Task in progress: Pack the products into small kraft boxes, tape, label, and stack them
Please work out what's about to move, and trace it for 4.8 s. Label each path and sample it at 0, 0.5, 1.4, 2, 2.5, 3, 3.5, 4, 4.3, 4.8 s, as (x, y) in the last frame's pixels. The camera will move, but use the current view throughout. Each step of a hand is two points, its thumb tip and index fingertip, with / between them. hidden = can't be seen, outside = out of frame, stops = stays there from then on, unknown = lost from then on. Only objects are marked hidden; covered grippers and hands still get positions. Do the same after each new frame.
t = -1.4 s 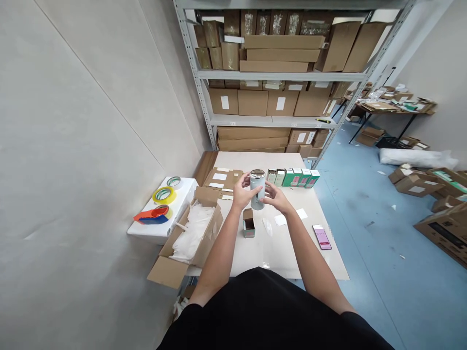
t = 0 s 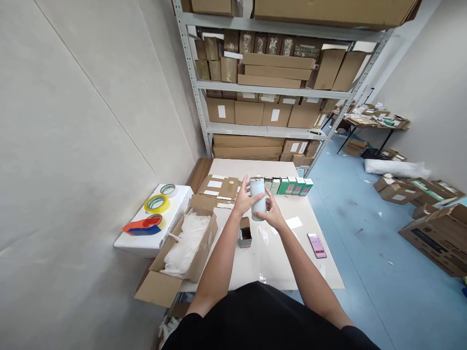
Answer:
pale blue tumbler with metal lid: (258, 198) (254, 202) (253, 203) (252, 209) (245, 215) (244, 222) (245, 224) (248, 234) hidden hidden
left hand: (263, 194)/(246, 174) (259, 195)/(242, 176) (258, 197)/(239, 178) (257, 201)/(240, 182) (250, 207)/(242, 195) (247, 220)/(242, 207) (248, 228)/(245, 214) (247, 235)/(247, 229) (242, 231)/(242, 226) (245, 241)/(246, 232)
right hand: (254, 213)/(267, 188) (252, 217)/(265, 192) (252, 219)/(265, 195) (251, 222)/(263, 199) (250, 229)/(257, 211) (252, 231)/(251, 237) (253, 231)/(252, 240) unknown

